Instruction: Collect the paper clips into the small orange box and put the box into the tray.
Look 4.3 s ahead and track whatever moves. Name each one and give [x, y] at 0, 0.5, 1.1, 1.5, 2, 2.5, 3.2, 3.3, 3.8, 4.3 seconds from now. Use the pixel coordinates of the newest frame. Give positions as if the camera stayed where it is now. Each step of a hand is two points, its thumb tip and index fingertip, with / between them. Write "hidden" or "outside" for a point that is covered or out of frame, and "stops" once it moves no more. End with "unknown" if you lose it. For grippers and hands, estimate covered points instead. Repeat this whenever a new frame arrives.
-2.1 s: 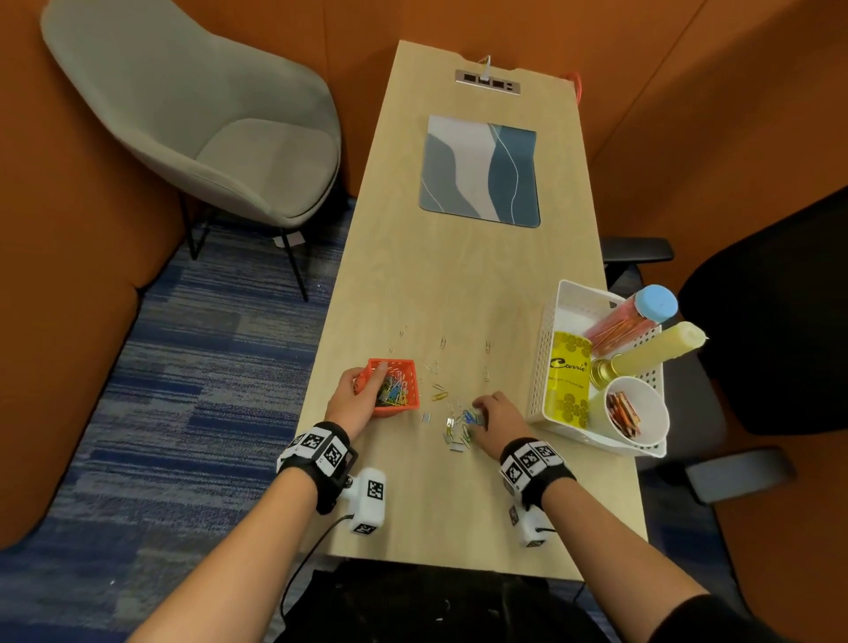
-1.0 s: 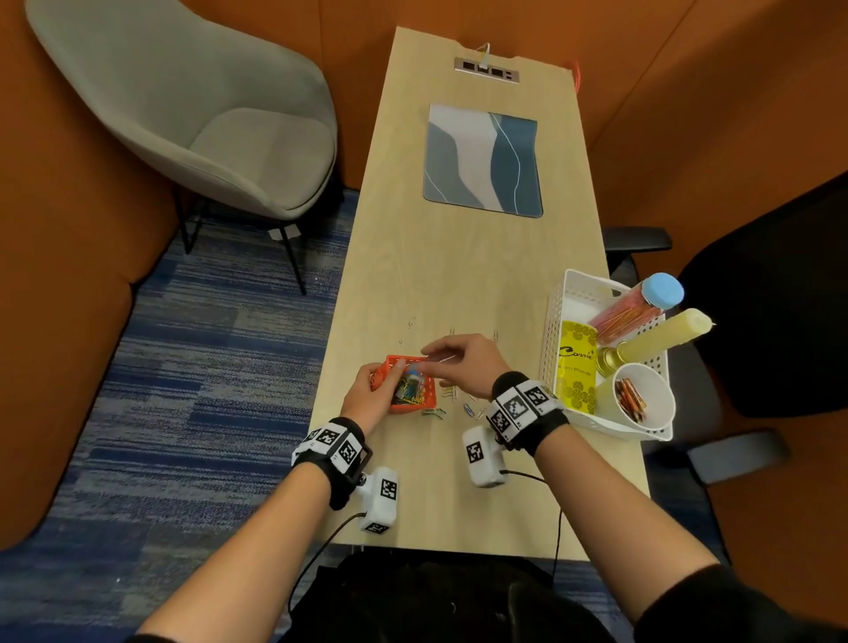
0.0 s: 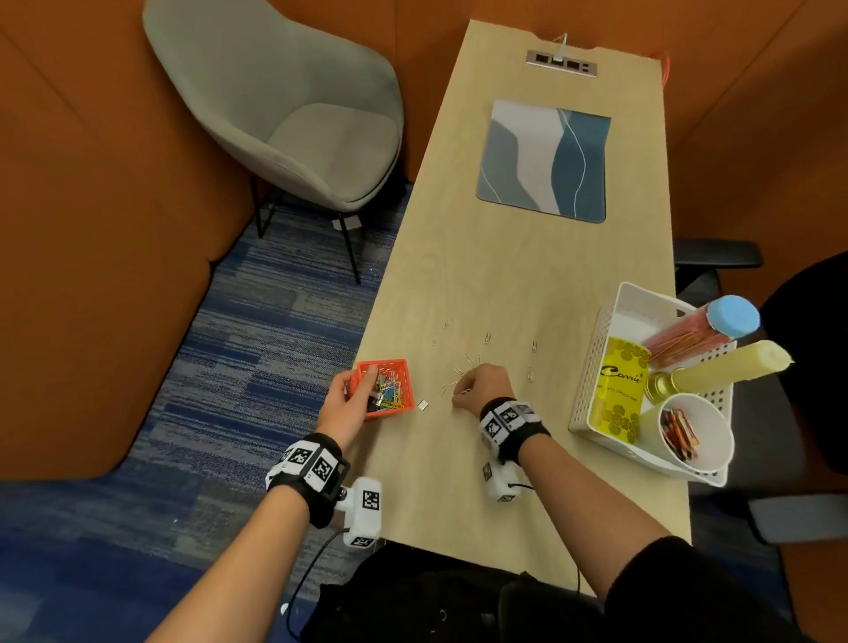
small orange box: [386, 387] [403, 378] [382, 376] [403, 373] [376, 365] [339, 365] [399, 370] [405, 375] [451, 369] [408, 358]
loose colored paper clips: [460, 387] [473, 391] [480, 390] [470, 383] hidden hidden [464, 384] [465, 381] [498, 410] [498, 410]
left hand: [377, 366]/[368, 376] [393, 356]/[386, 364] [369, 356]/[363, 370] [391, 353]/[386, 365] [363, 344]/[355, 358] [320, 345]/[320, 359] [385, 352]/[377, 358] [392, 355]/[385, 361] [444, 345]/[431, 352] [400, 334]/[388, 344]
right hand: [459, 398]/[459, 395] [458, 355]/[449, 350] [448, 426]/[448, 422] [472, 390]/[470, 389] [432, 321]/[422, 312] [425, 371]/[416, 342] [489, 384]/[480, 386] [490, 375]/[478, 377] [489, 349]/[486, 342] [458, 338]/[479, 314]

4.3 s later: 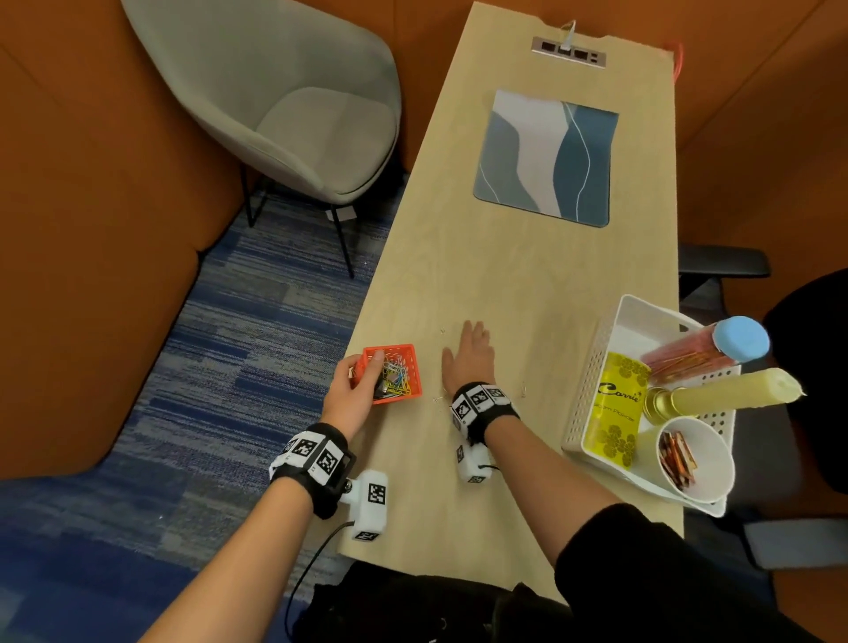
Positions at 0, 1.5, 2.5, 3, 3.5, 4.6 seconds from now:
small orange box: [394, 374] [418, 396] [432, 403] [433, 413] [462, 413] [423, 425]
loose colored paper clips: [486, 435] [486, 435] [490, 464] [485, 469] [485, 469] [488, 442]
left hand: [384, 351]/[373, 357] [410, 375]/[397, 379] [426, 379]/[410, 383] [424, 390]/[409, 393] [457, 389]/[441, 392] [417, 402]/[403, 401]
right hand: [449, 349]/[471, 323] [468, 370]/[467, 360] [509, 473]/[488, 444] [496, 420]/[485, 419] [490, 402]/[495, 391] [478, 448]/[499, 457]

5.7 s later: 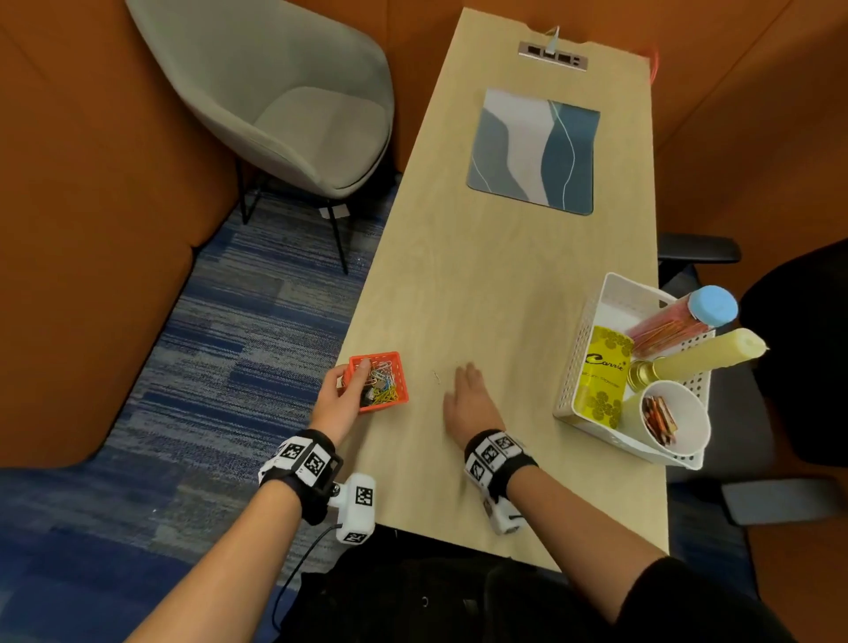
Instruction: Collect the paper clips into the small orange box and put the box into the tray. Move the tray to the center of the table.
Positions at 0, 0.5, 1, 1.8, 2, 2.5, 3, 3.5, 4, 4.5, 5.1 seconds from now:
small orange box: [379, 382] [384, 378] [387, 381] [436, 369] [423, 371] [416, 383] [437, 367] [540, 316] [634, 281] [612, 298] [626, 299]
left hand: [366, 361]/[357, 366] [367, 358]/[361, 364] [374, 363]/[366, 367] [429, 343]/[416, 351] [413, 348]/[403, 353] [406, 360]/[396, 365] [429, 340]/[421, 346] [551, 281]/[534, 295] [489, 322]/[464, 274] [487, 327]/[463, 266] [618, 258]/[620, 245]
right hand: [455, 393]/[466, 365] [444, 432]/[433, 400] [463, 408]/[460, 409] [470, 341]/[473, 342] [461, 420]/[478, 395] [466, 405]/[466, 404] [465, 363]/[471, 358] [521, 345]/[535, 270] [625, 298]/[632, 257] [607, 321]/[616, 268] [612, 398]/[598, 436]

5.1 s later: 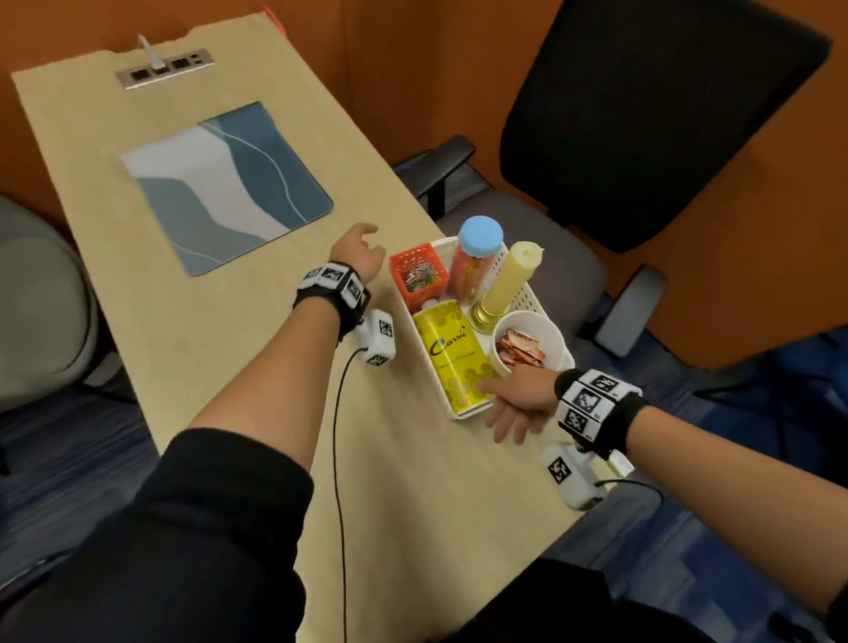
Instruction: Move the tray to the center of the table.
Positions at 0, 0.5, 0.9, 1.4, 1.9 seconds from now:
small orange box: [419, 276] [419, 276] [317, 256] [178, 214] [171, 208]
white plastic tray: [478, 326] [479, 322] [387, 259] [239, 191] [221, 174]
left hand: [380, 250]/[373, 233] [399, 263]/[408, 252] [294, 249]/[296, 242] [152, 222]/[151, 211] [153, 217]/[143, 211]
right hand: [474, 381]/[491, 422] [512, 376]/[503, 366] [448, 282]/[447, 281] [314, 159]/[312, 164] [284, 128]/[274, 120]

